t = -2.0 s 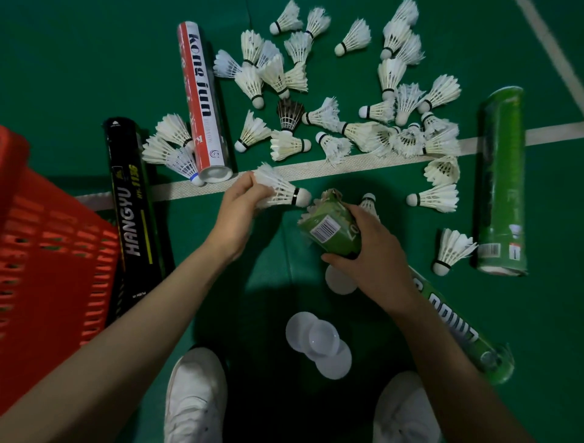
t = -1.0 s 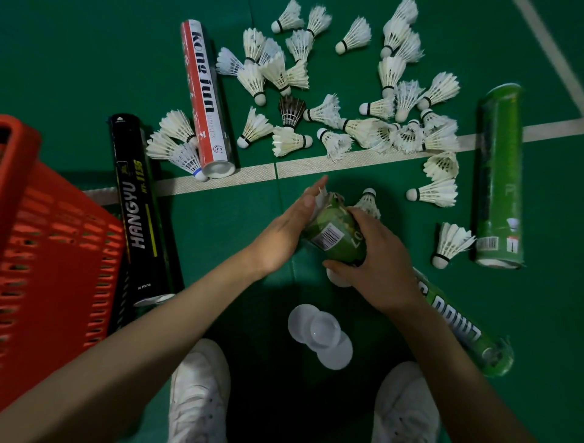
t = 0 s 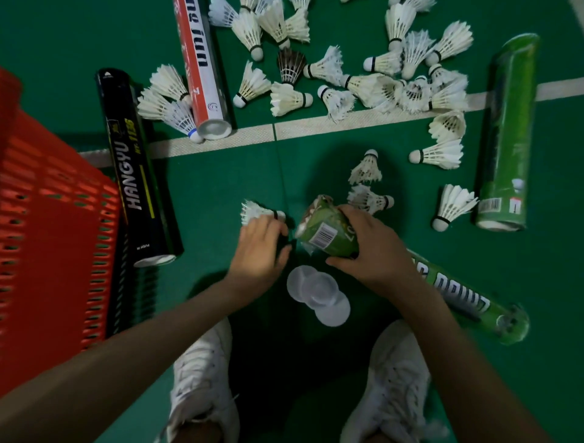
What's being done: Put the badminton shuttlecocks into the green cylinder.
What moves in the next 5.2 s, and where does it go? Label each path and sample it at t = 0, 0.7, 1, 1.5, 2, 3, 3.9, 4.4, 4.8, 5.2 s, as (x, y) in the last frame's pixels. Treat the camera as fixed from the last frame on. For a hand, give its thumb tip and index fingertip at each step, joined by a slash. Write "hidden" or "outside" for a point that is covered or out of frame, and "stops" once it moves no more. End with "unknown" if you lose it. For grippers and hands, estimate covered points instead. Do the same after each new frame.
green SPORT 007 shuttlecock tube: (408, 270) (427, 279) (419, 280) (402, 270) (397, 266) (392, 271) (397, 270) (393, 266) (387, 259) (400, 251)
translucent white plastic lid: (320, 290) (309, 268) (299, 219) (305, 207) (304, 195) hidden (279, 210) stops
left hand: (287, 246)/(282, 235) (319, 285)/(306, 247) (307, 228)/(299, 201) (319, 199)/(318, 184) (307, 189)/(313, 184) (305, 197)/(312, 186) (286, 186)/(289, 181) (301, 204)/(305, 196) (301, 201)/(299, 196) (306, 210)/(307, 184)
right hand: (324, 256)/(340, 200) (345, 260)/(363, 205) (337, 266)/(351, 214) (319, 256)/(335, 200) (317, 251)/(333, 195) (307, 255)/(324, 199) (317, 250)/(336, 193) (315, 250)/(333, 194) (310, 250)/(327, 189) (319, 236)/(343, 172)

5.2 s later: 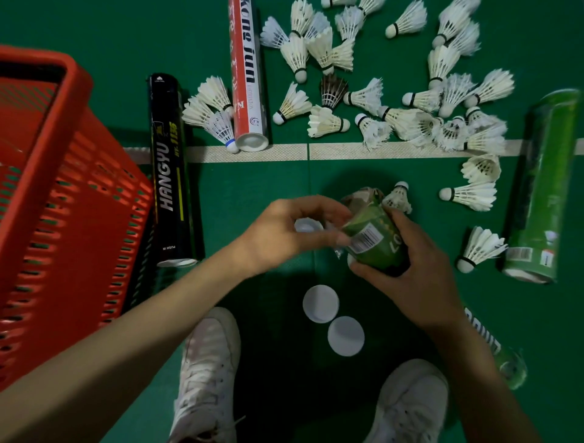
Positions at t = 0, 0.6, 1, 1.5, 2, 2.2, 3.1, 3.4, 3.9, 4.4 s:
green SPORT 007 shuttlecock tube: (433, 292) (430, 290) (421, 294) (422, 294) (426, 297) (427, 297) (420, 289) (419, 289) (425, 310) (419, 300)
translucent white plastic lid: (308, 228) (308, 228) (308, 228) (310, 230) (330, 210) (335, 211) (334, 196) (344, 194) hidden hidden
left hand: (344, 238)/(349, 213) (345, 234)/(340, 205) (291, 218)/(285, 204) (319, 244)/(304, 209) (331, 207)/(332, 218) (342, 216)/(341, 212) (333, 180)/(338, 166) (340, 197)/(347, 180) (364, 202)/(363, 187) (360, 193)/(352, 186)
right hand: (350, 265)/(381, 204) (346, 259)/(375, 205) (338, 261)/(363, 208) (340, 259)/(366, 206) (342, 265)/(367, 212) (345, 264)/(371, 212) (336, 258)/(364, 202) (337, 259)/(365, 204) (333, 264)/(364, 211) (331, 252)/(352, 204)

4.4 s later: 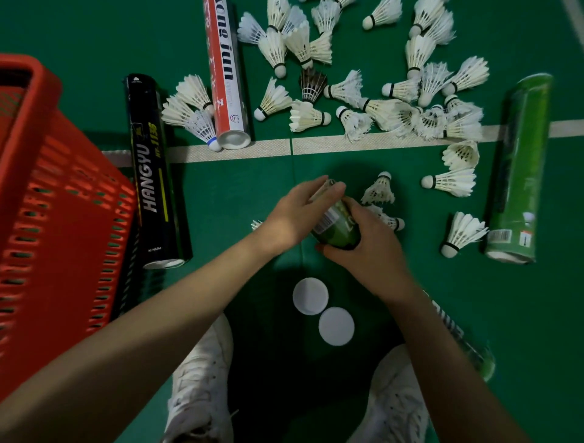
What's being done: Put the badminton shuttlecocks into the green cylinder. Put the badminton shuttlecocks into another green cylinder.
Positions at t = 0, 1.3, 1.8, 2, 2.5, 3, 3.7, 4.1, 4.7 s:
green SPORT 007 shuttlecock tube: (401, 285) (368, 238) (337, 219) (346, 222) (358, 235) (336, 223) (284, 210) (274, 205) (298, 197)
translucent white plastic lid: hidden hidden hidden (479, 437) (503, 442) (492, 363) (457, 229) (445, 224) (478, 222)
left hand: (340, 184)/(333, 178) (306, 240)/(327, 198) (310, 216)/(333, 181) (337, 258)/(368, 231) (376, 290)/(406, 275) (359, 276)/(400, 251) (330, 246)/(349, 185) (322, 234)/(336, 174) (332, 228)/(342, 169)
right hand: (315, 244)/(334, 195) (323, 240)/(344, 187) (389, 279)/(402, 247) (415, 281)/(427, 262) (469, 434)/(491, 388) (478, 340)/(477, 338) (440, 208)/(430, 191) (430, 184)/(409, 178) (454, 193)/(434, 177)

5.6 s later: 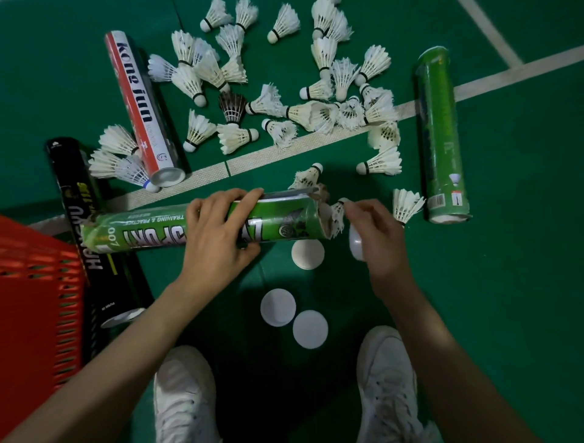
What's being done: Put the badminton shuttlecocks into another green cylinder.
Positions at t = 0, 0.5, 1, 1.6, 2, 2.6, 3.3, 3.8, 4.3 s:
green SPORT 007 shuttlecock tube: (208, 225) (219, 227) (215, 222) (214, 212) (218, 224) (212, 229) (197, 199) (179, 257) (190, 264)
translucent white plastic lid: (358, 241) (348, 238) (357, 238) (392, 225) (342, 225) hidden hidden hidden hidden
white shuttlecock with black band: (325, 212) (324, 210) (328, 202) (364, 187) (341, 177) stops
left hand: (254, 243)/(255, 188) (261, 241)/(256, 190) (252, 237)/(247, 185) (248, 228)/(240, 176) (256, 241)/(255, 190) (266, 249)/(272, 203) (205, 206)/(168, 194) (211, 277)/(165, 238) (214, 283)/(167, 250)
right hand: (345, 206)/(342, 212) (326, 221)/(327, 204) (347, 203)/(342, 193) (394, 194)/(383, 190) (334, 190)/(335, 172) (321, 196)/(311, 179) (252, 277)/(260, 244) (258, 305)/(256, 264) (244, 275)/(227, 264)

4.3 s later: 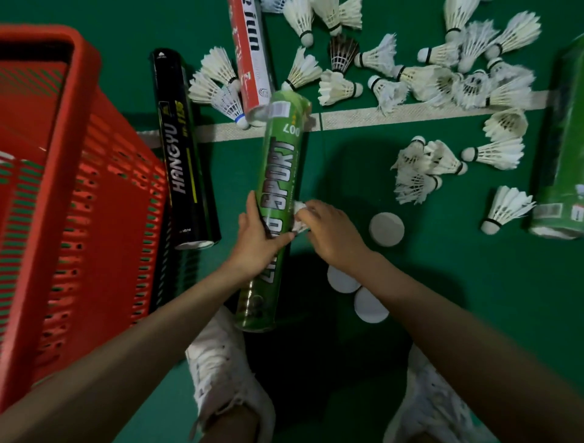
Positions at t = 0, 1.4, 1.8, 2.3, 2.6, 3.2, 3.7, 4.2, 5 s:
green SPORT 007 shuttlecock tube: (273, 210) (279, 231) stops
green shuttlecock tube with white stripe: (568, 137) outside (439, 74) (287, 174) (233, 219) (249, 240) (247, 248) (254, 248) (274, 237)
white shuttlecock with black band: (301, 217) (376, 212) (376, 212) (376, 212) (370, 213) (394, 166) hidden hidden hidden
frayed white shuttlecock: (417, 187) (417, 187) (417, 187) (417, 187) (417, 187) (417, 187) (457, 195) (447, 193) (437, 197)
left hand: (294, 235)/(253, 190) (448, 205)/(452, 183) (441, 146)/(510, 76) (387, 191)/(394, 123) (347, 200)/(342, 132) (335, 241)/(329, 171) (335, 243)/(331, 179) (345, 243)/(342, 181) (365, 241)/(373, 176)
right hand: (318, 235)/(304, 220) (563, 187)/outside (543, 127)/(506, 129) (460, 146)/(446, 147) (370, 212)/(376, 186) (408, 160)/(389, 174) (446, 201)/(460, 185) (435, 203)/(457, 192) (464, 157)/(415, 144)

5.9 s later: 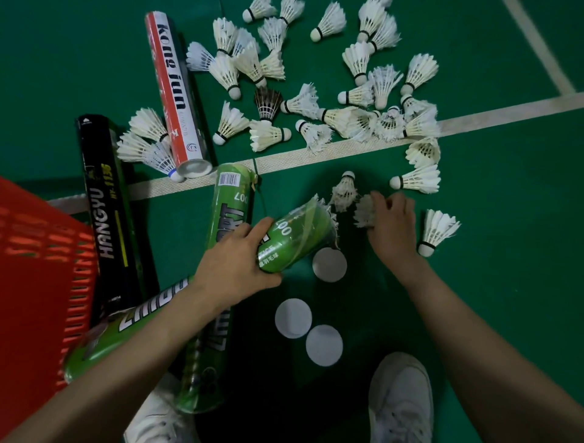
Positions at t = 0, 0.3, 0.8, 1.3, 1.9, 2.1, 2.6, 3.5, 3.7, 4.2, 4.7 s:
green shuttlecock tube with white stripe: (201, 290) (197, 294) (209, 295) (220, 288) (217, 301) (214, 303) (207, 301) (210, 292) (209, 289) (204, 291) (217, 288)
white shuttlecock with black band: (369, 211) (385, 201) (349, 213) hidden hidden hidden hidden hidden hidden hidden hidden
white shuttlecock with black band: (437, 231) (437, 231) (437, 231) (437, 231) (424, 225) (426, 224) (378, 217) hidden hidden hidden hidden
white shuttlecock with black band: (418, 180) (418, 180) (418, 180) (418, 180) (418, 180) (418, 180) (418, 180) (417, 179) (410, 177) (374, 178) (354, 206)
left hand: (284, 274)/(274, 212) (281, 279)/(271, 216) (291, 284)/(283, 217) (308, 274)/(302, 209) (308, 285)/(306, 223) (304, 288)/(301, 225) (296, 280)/(288, 219) (299, 264)/(283, 205) (299, 263)/(283, 205) (292, 264)/(275, 204) (300, 276)/(289, 209)
right hand: (380, 230)/(378, 196) (370, 204)/(407, 181) (380, 192)/(349, 197) (378, 206)/(342, 193) (403, 241)/(426, 209) (409, 235)/(433, 205) (389, 201)/(390, 204) (403, 179)/(408, 173) (400, 183)/(405, 184) (386, 180)/(389, 175) (374, 183)/(348, 176)

